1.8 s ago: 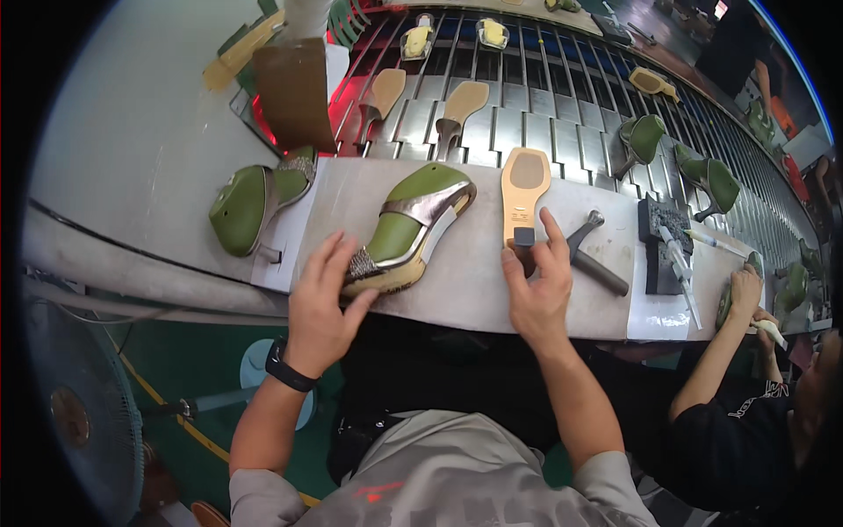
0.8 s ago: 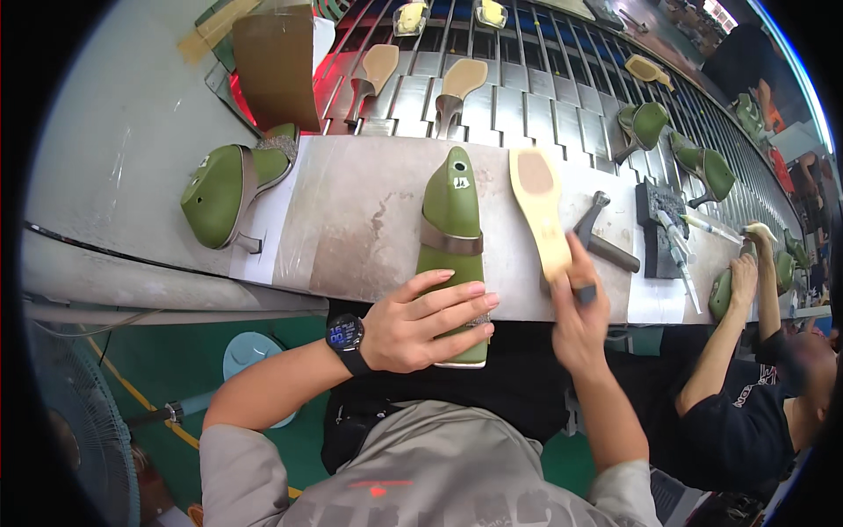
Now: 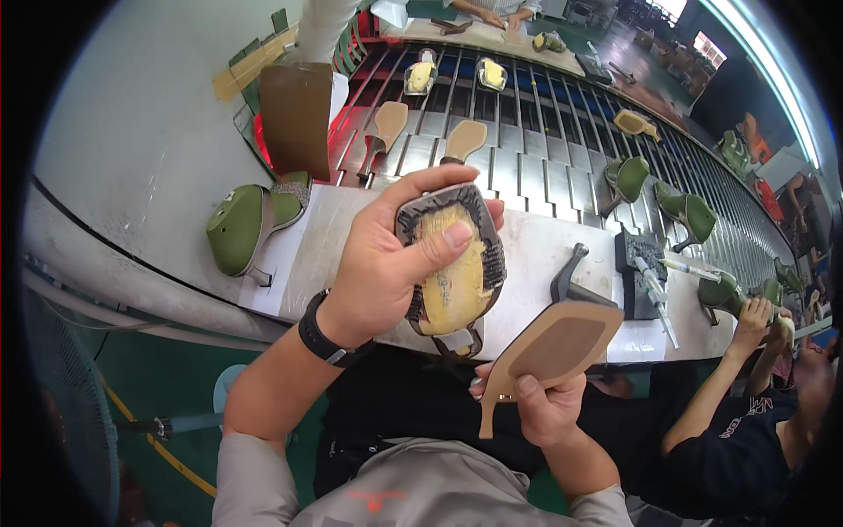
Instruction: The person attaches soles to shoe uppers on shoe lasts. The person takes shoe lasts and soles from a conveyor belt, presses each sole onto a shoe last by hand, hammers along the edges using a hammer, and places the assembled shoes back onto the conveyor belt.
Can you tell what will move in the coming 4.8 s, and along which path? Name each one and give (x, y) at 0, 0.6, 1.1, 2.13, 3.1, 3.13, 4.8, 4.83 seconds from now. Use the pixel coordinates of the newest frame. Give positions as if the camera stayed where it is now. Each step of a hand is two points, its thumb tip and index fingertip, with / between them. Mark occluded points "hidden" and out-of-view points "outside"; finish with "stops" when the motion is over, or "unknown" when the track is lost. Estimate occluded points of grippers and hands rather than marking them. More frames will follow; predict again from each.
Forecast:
green shoe last with silver-strapped upper: (450, 263) (474, 283) (489, 265) (459, 298) (456, 291) (457, 291) (443, 261) (442, 263)
tan sole with metallic heel: (547, 356) (598, 304) (499, 350) (485, 358) (516, 287) (520, 284) (432, 316) (426, 318)
left hand: (466, 223)/(468, 167) (485, 252)/(486, 188) (455, 250)/(512, 223) (470, 322)/(509, 265) (464, 179)/(524, 175) (472, 178)/(525, 167) (370, 319)/(372, 302) (376, 320)/(381, 304)
right hand: (527, 376)/(496, 363) (607, 307)/(562, 290) (496, 369)/(457, 356) (486, 387)/(457, 353) (535, 274)/(495, 281) (540, 264)/(498, 277) (430, 327)/(445, 321) (437, 326)/(447, 317)

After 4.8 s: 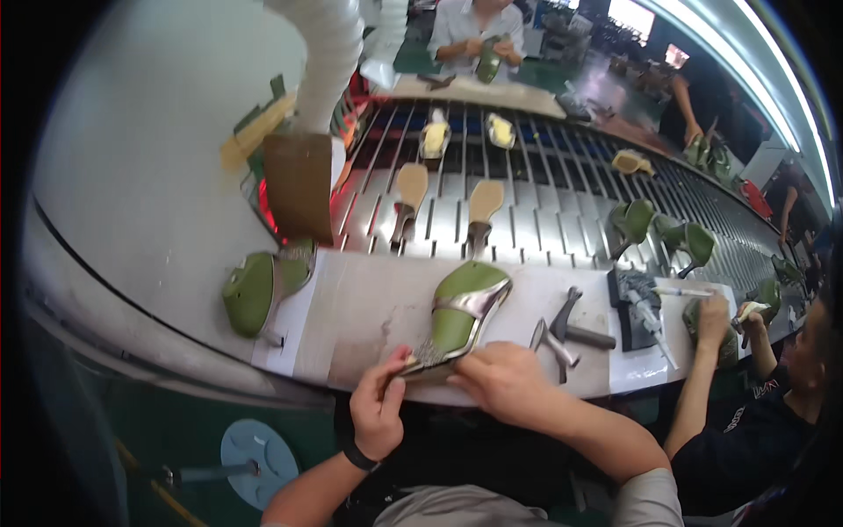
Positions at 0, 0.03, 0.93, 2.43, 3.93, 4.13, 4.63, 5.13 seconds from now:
green shoe last with silver-strapped upper: (461, 314) (460, 315) (471, 309) (482, 355) (493, 356) stops
tan sole with metallic heel: (454, 365) (449, 367) (467, 353) (503, 372) (523, 354) stops
left hand: (395, 372)/(396, 357) (400, 373)/(403, 357) (454, 355)/(459, 332) (501, 316)/(505, 297) (533, 266)/(528, 274) (523, 268)/(521, 273) stops
right hand: (455, 376)/(467, 369) (461, 374)/(470, 365) (482, 355)/(494, 347) (505, 365)/(517, 328) (530, 289)/(538, 284) (524, 310)/(534, 284) (500, 319)/(510, 291) (504, 325)/(511, 303)

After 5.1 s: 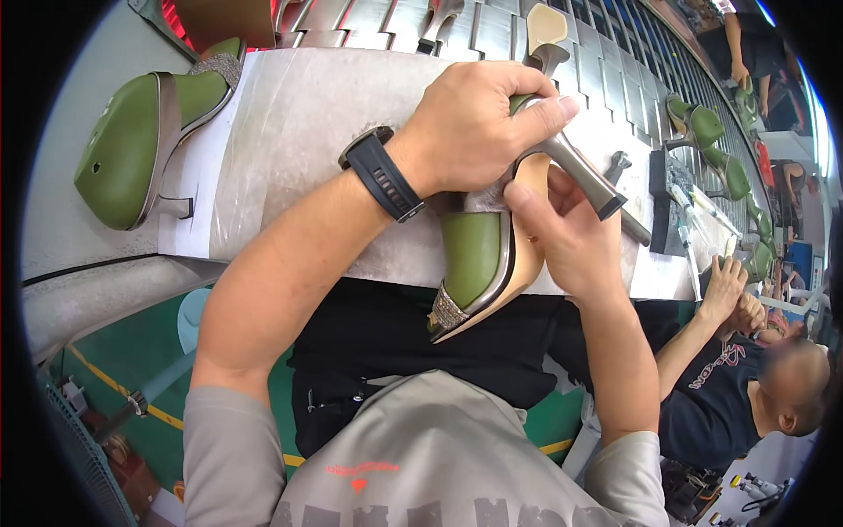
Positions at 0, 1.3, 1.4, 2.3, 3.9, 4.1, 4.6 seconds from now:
green shoe last with silver-strapped upper: (477, 227) (467, 184) (485, 185) (503, 191) (538, 192) (543, 191) (545, 191)
tan sole with metallic heel: (527, 231) (475, 257) (489, 243) (503, 237) (575, 183) (567, 209) (567, 217)
dark cobbler's hammer: (626, 204) (626, 204) (626, 204) hidden (666, 226) (665, 183) (659, 251)
left hand: (563, 106)/(545, 103) (472, 274)/(478, 203) (467, 257)/(492, 176) (484, 281)/(512, 196) (536, 235)/(580, 122) (534, 241)/(583, 122) (541, 240)/(588, 125)
right hand: (507, 183)/(519, 147) (492, 233)/(501, 162) (506, 223)/(522, 149) (535, 221)/(566, 150) (629, 218)/(623, 198) (638, 161)/(623, 151) (608, 242)/(621, 205)

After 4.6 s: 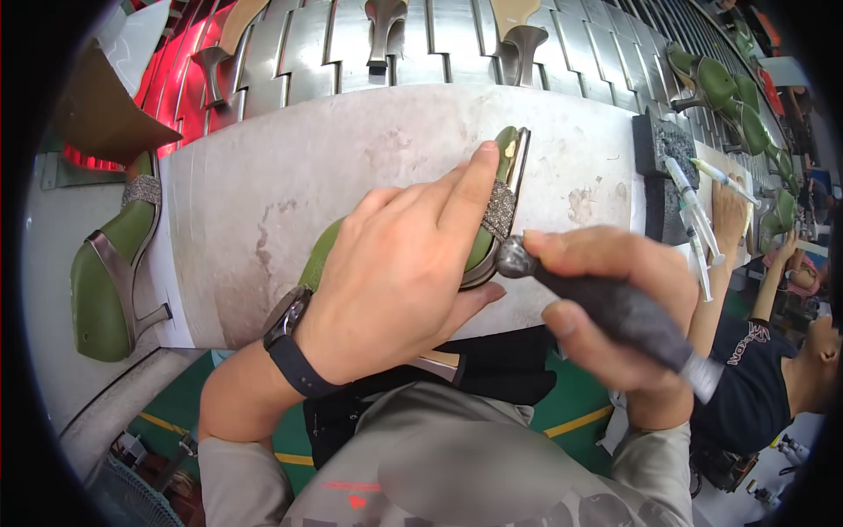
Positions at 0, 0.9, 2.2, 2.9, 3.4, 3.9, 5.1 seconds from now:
green shoe last with silver-strapped upper: (461, 237) (454, 234) (466, 229) (412, 169) (406, 359) (363, 376) (351, 256)
tan sole with metallic heel: (494, 263) (491, 273) (455, 359) (489, 135) (605, 345) (427, 332) (402, 240)
dark cobbler's hammer: (613, 310) (473, 393) (616, 306) (609, 189) outside (613, 508) (543, 398)
left hand: (479, 283)/(498, 136) (444, 263)/(440, 193) (496, 273)/(485, 146) (494, 260)/(445, 4) (592, 359)/(706, 268) (516, 441)/(496, 448) (433, 341)/(433, 340)
right hand: (540, 300)/(554, 250) (437, 374)/(449, 336) (605, 288)/(610, 240) (587, 134)/(575, 130) outside/(708, 470) (557, 508)/(562, 471) (496, 394)/(507, 356)

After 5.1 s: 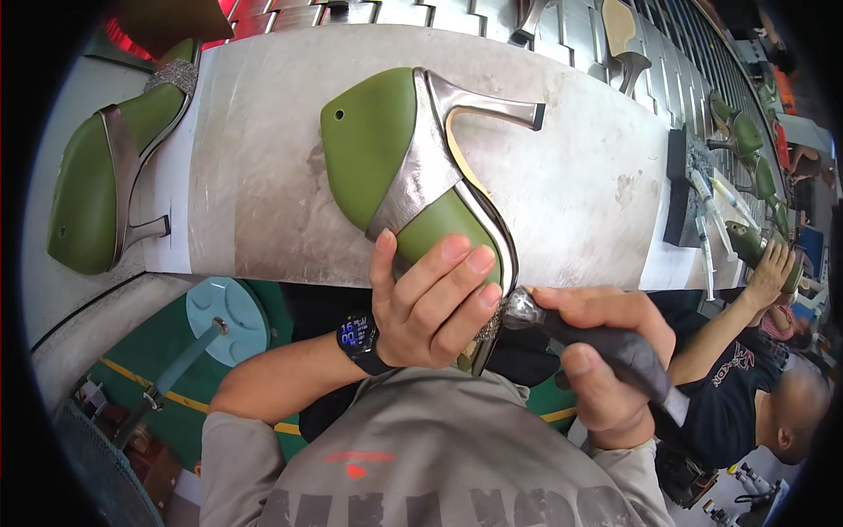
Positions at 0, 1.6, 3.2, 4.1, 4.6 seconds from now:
green shoe last with silver-strapped upper: (411, 184) (421, 185) (409, 196) (286, 130) (563, 0)
tan sole with metallic heel: (472, 178) (486, 167) (463, 167) (317, 175) (512, 64)
dark cobbler's hammer: (606, 349) (582, 125) (608, 295) (596, 190) (596, 190)
left hand: (479, 291)/(492, 285) (491, 305)/(501, 301) (499, 286)/(487, 265) (170, 286)/(208, 191) (343, 219)/(331, 201)
right hand: (555, 346)/(572, 306) (532, 67)/(521, 102) (636, 264)/(590, 264) (569, 213)/(537, 172) (615, 40)/(577, 19)

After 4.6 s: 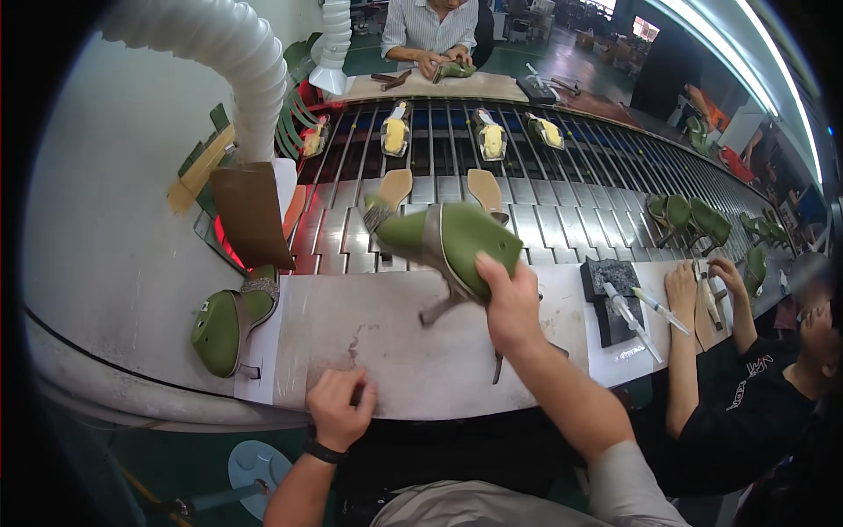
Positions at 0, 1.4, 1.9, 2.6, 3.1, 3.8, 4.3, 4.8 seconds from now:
green shoe last with silver-strapped upper: (448, 244) (448, 207) stops
tan sole with metallic heel: (441, 283) hidden (452, 244) stops
green shoe last with silver-strapped upper: (490, 137) (490, 137) (486, 115) (285, 333) (304, 338) (318, 330) (352, 348) (368, 392)
tan sole with metallic heel: (486, 192) (480, 130) (486, 95) (442, 303) (418, 311) (453, 335) (456, 402) (487, 452)
left hand: (371, 379)/(364, 369) (365, 405)/(360, 393) (366, 389)/(357, 374) (323, 363)/(305, 331) (309, 343)/(309, 303) (297, 322)/(318, 281) (328, 363)/(347, 310) (357, 369)/(371, 296)
right hand: (480, 251)/(468, 243) (484, 145)/(511, 119) (489, 116)/(522, 112) (416, 320)/(411, 336) (440, 320)/(434, 343) (496, 381)/(494, 375) (533, 439)/(483, 409) (474, 449)/(451, 435)

